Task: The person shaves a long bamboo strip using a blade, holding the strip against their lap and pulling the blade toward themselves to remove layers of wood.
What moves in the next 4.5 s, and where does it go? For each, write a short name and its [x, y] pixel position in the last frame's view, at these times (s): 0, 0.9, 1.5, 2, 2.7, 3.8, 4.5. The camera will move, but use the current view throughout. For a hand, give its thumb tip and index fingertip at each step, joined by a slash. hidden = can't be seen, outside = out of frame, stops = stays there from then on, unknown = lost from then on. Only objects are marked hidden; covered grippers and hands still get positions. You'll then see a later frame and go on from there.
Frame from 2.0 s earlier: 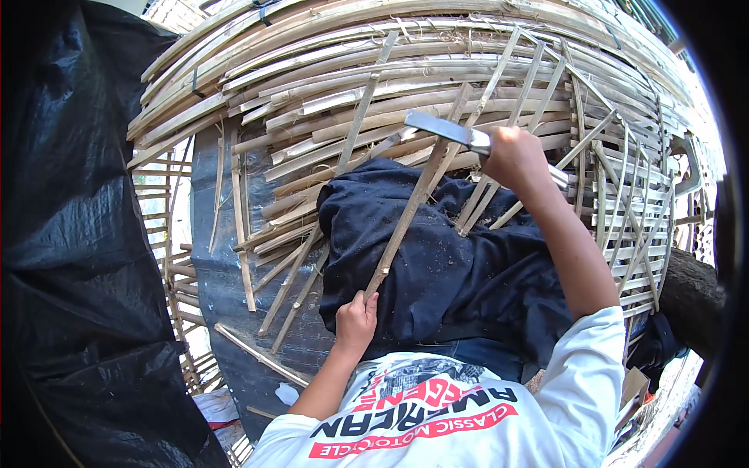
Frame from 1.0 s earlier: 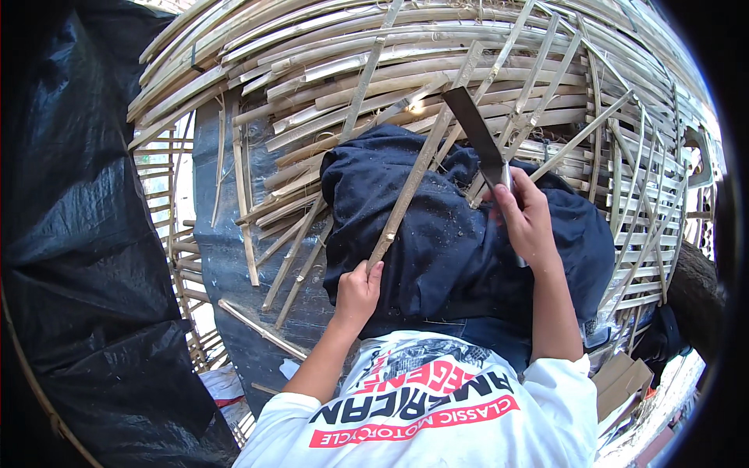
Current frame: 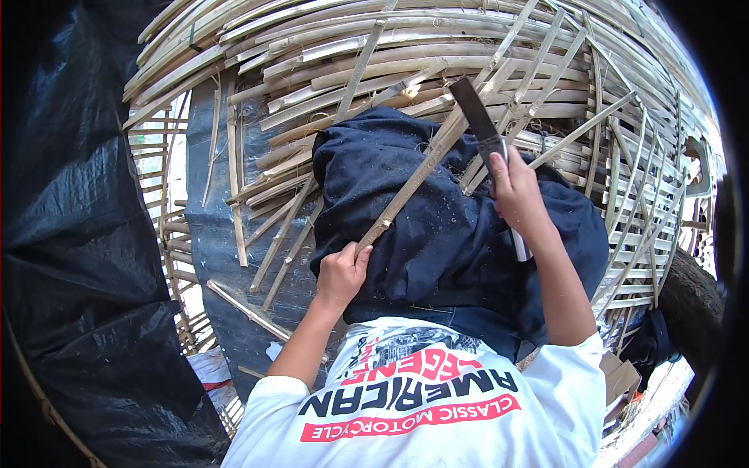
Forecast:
long bamboo strip: [432, 160] [449, 158] [444, 161] [433, 167] [445, 159] stops
metal cleaver knife: [493, 152] [500, 172] [495, 186] [474, 207] [487, 199] [471, 201] [462, 214]
right hand: [490, 159]/[495, 171] [502, 176]/[502, 185] [497, 190]/[497, 201] [475, 210]/[476, 209] [490, 191]/[479, 200] [470, 203]/[476, 200] [465, 206]/[464, 214]

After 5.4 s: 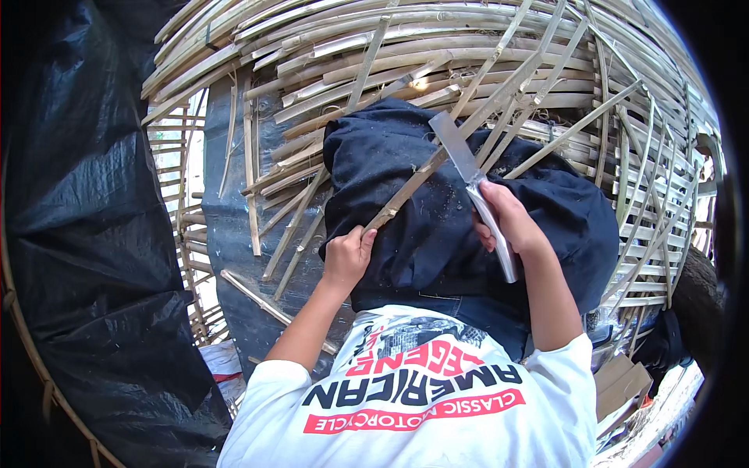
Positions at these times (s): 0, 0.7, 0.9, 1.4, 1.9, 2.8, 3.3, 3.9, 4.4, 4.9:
long bamboo strip: [446, 151] [447, 151] [448, 148] [450, 141] [447, 146] [442, 114] [434, 125] [425, 110] [382, 99] [409, 70]
metal cleaver knife: [475, 187] [452, 204] [456, 200] [450, 209] [443, 212] [447, 183] [432, 202] [448, 216] [452, 205] [565, 31]
right hand: [481, 180]/[472, 204] [447, 204]/[450, 214] [459, 190]/[457, 217] [454, 204]/[448, 222] [438, 213]/[441, 225] [443, 183]/[442, 193] [429, 204]/[434, 216] [428, 229]/[440, 225] [434, 222]/[443, 213] [518, 55]/[530, 21]

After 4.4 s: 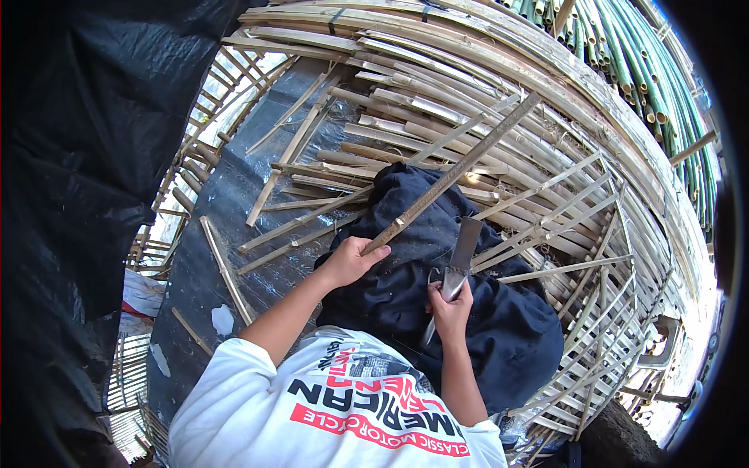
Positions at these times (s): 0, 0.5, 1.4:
long bamboo strip: [454, 173] [490, 168] [454, 222]
metal cleaver knife: [453, 278] [606, 205] [498, 231]
left hand: [389, 249]/[372, 265] [405, 242]/[385, 268] [368, 258]/[345, 271]
right hand: [433, 284]/[443, 281] [574, 205]/[590, 189] [481, 233]/[487, 235]

